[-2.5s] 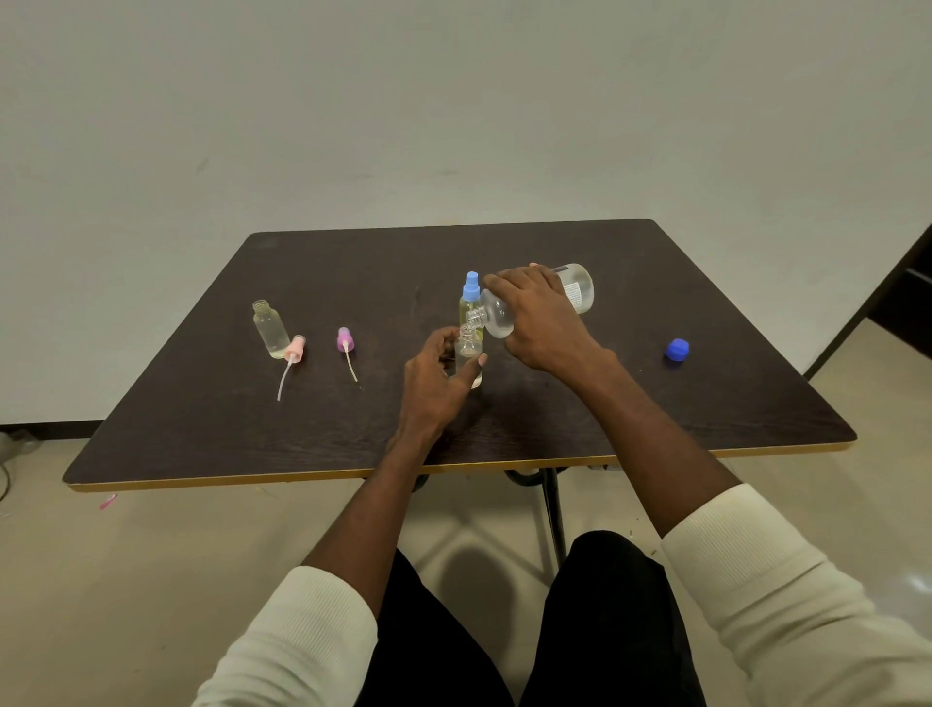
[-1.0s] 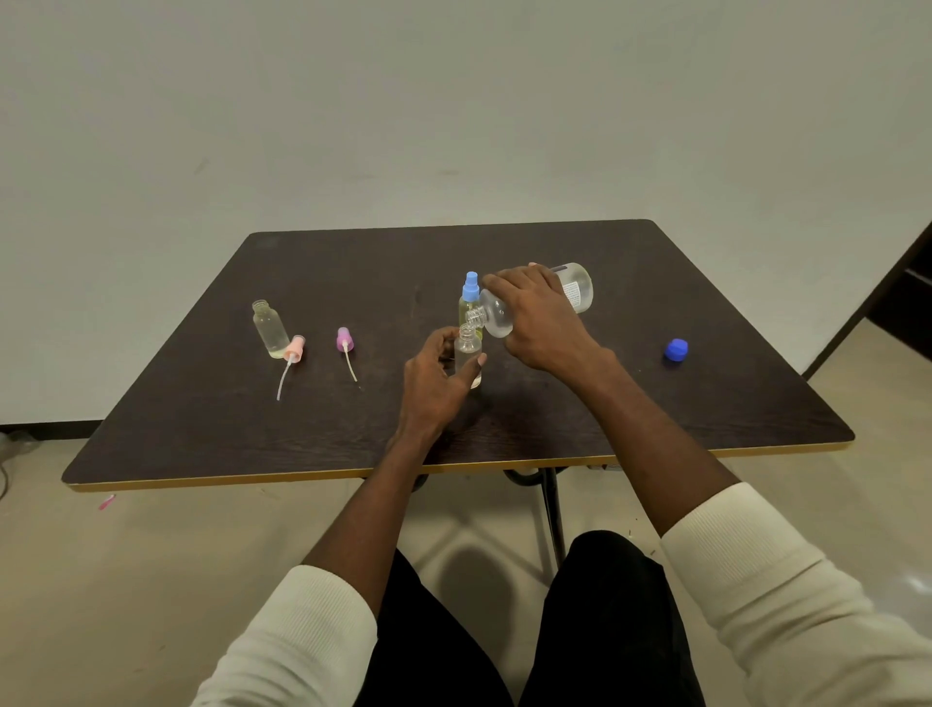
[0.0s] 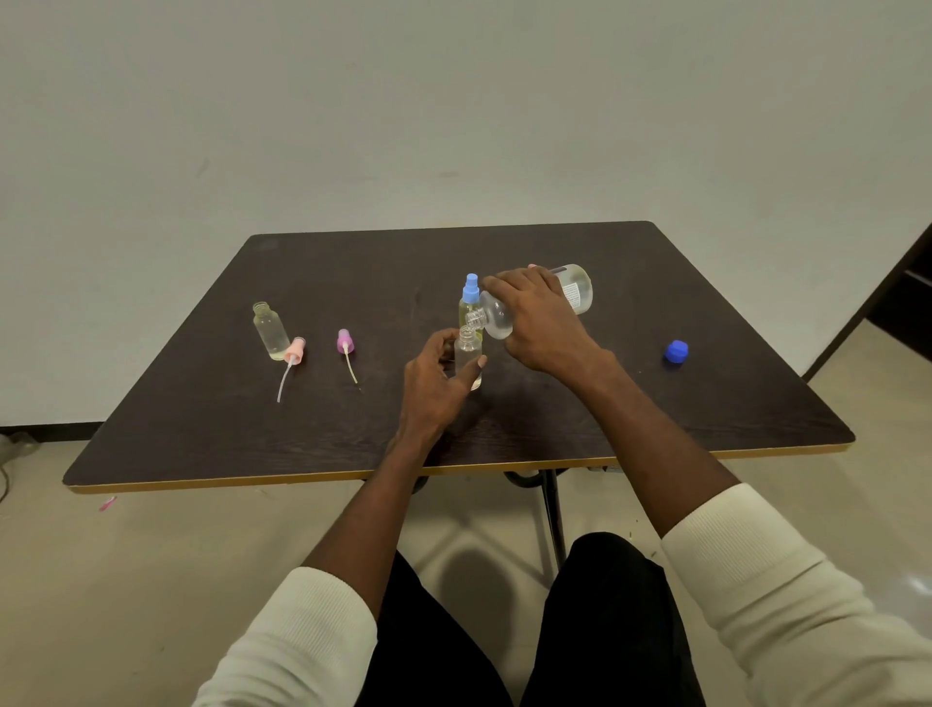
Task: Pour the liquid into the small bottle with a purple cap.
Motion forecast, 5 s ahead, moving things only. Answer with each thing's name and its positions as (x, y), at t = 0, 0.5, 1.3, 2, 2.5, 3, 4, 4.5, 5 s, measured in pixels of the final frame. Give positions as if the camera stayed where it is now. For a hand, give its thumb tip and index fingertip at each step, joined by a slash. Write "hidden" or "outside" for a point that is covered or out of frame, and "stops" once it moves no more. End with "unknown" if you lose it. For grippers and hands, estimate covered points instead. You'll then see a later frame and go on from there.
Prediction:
large clear plastic bottle: (536, 300) (536, 302) (534, 301) (526, 318) (532, 328) stops
small clear bottle: (467, 359) (469, 359) (469, 358) (469, 357) (469, 358) (469, 358) (308, 315) (318, 320) (319, 325)
left hand: (484, 360)/(465, 335) (484, 359)/(465, 334) (483, 360)/(464, 334) (484, 360)/(467, 334) (483, 360)/(465, 332) (484, 367)/(467, 336) (320, 313)/(302, 298) (316, 307)/(319, 316) (324, 328)/(308, 318)
right hand: (512, 332)/(488, 284) (511, 332)/(489, 284) (510, 332)/(488, 284) (486, 338)/(494, 291) (510, 323)/(535, 296) (502, 328)/(565, 286) (395, 365)/(386, 373) stops

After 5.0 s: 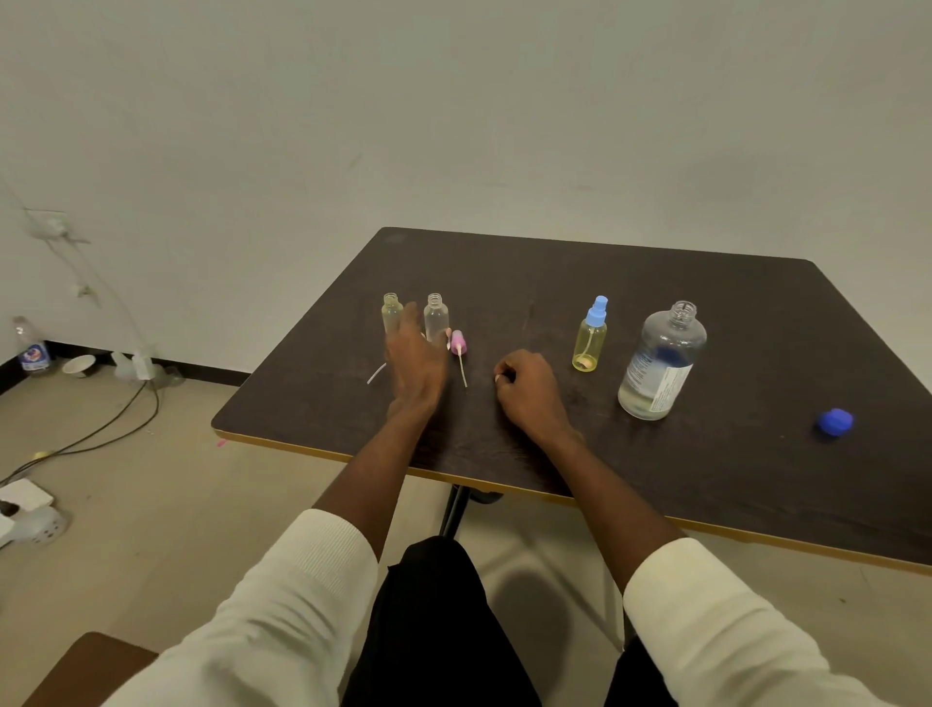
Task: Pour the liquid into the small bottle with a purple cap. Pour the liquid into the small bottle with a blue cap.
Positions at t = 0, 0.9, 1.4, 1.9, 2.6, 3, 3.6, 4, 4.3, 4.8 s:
small yellowish bottle: (588, 346) (588, 346) (557, 367) stops
light blue spray cap with tube: (597, 311) (597, 311) (562, 330) (557, 335) stops
left hand: (444, 328)/(431, 316) (530, 342)/(532, 342) (559, 346)/(545, 323) (561, 353)/(552, 327) (570, 355)/(555, 320) (558, 349)/(552, 328) (565, 351)/(556, 333) (568, 354)/(552, 330) stops
right hand: (504, 375)/(496, 383) (558, 347)/(617, 331) (542, 365)/(545, 357) (539, 388)/(545, 356) (539, 391)/(556, 375) (545, 388)/(546, 361) (538, 395)/(562, 383) stops

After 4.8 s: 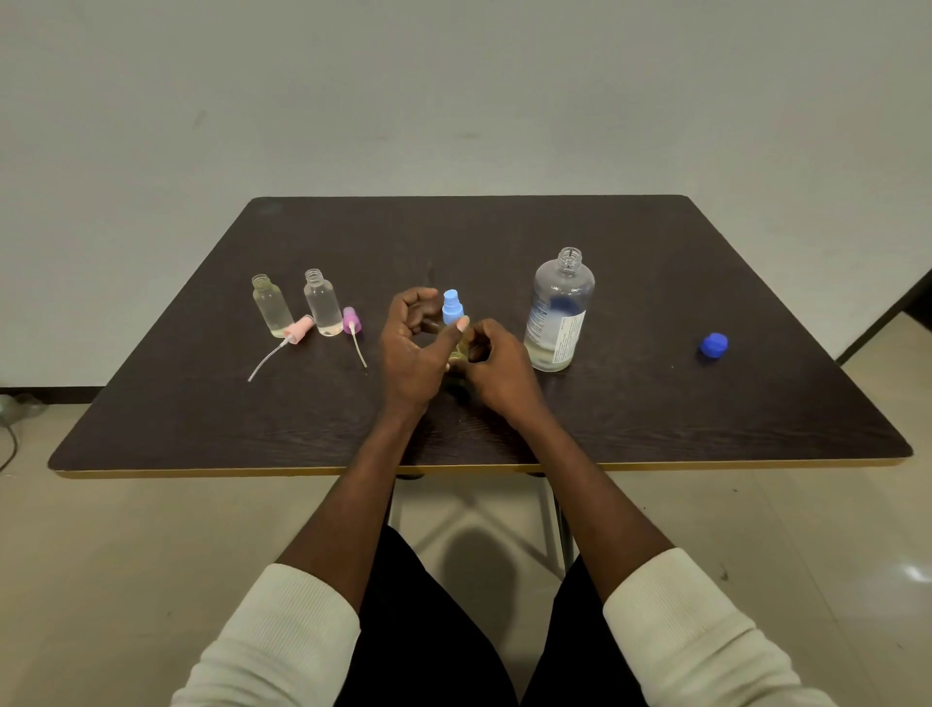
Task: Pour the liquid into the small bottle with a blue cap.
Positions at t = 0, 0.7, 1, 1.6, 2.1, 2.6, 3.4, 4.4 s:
light blue spray cap with tube: (451, 306) (426, 295) (358, 297) (404, 299) (409, 311) (410, 312) hidden (409, 318)
left hand: (464, 320)/(439, 295) (440, 311)/(426, 294) (374, 300)/(364, 293) (412, 299)/(413, 312) (416, 311)/(406, 319) (419, 311)/(398, 316) (465, 317)/(443, 296) (493, 341)/(463, 313)
right hand: (444, 363)/(466, 349) (441, 365)/(463, 348) (441, 365)/(466, 350) (442, 365)/(465, 349) (442, 364)/(465, 348) (440, 364)/(466, 349) (459, 355)/(463, 339) (519, 315)/(587, 285)

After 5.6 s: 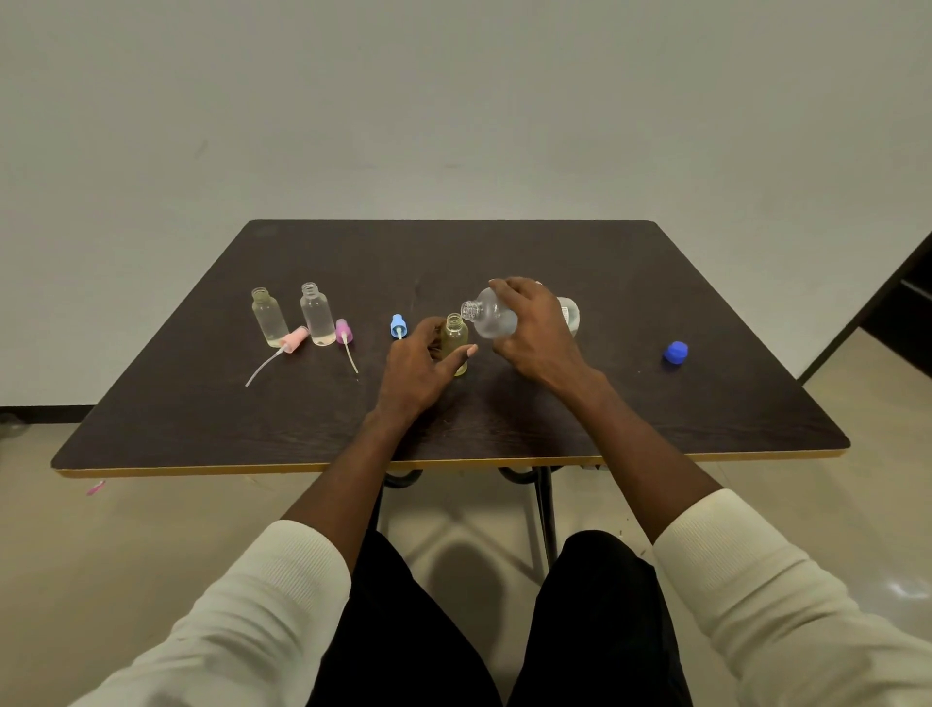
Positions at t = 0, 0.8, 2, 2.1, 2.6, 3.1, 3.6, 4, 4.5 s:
large clear plastic bottle: (521, 313) (520, 305) (518, 292) (518, 291) stops
right hand: (489, 335)/(496, 286) (491, 329)/(487, 280) (498, 322)/(481, 274) stops

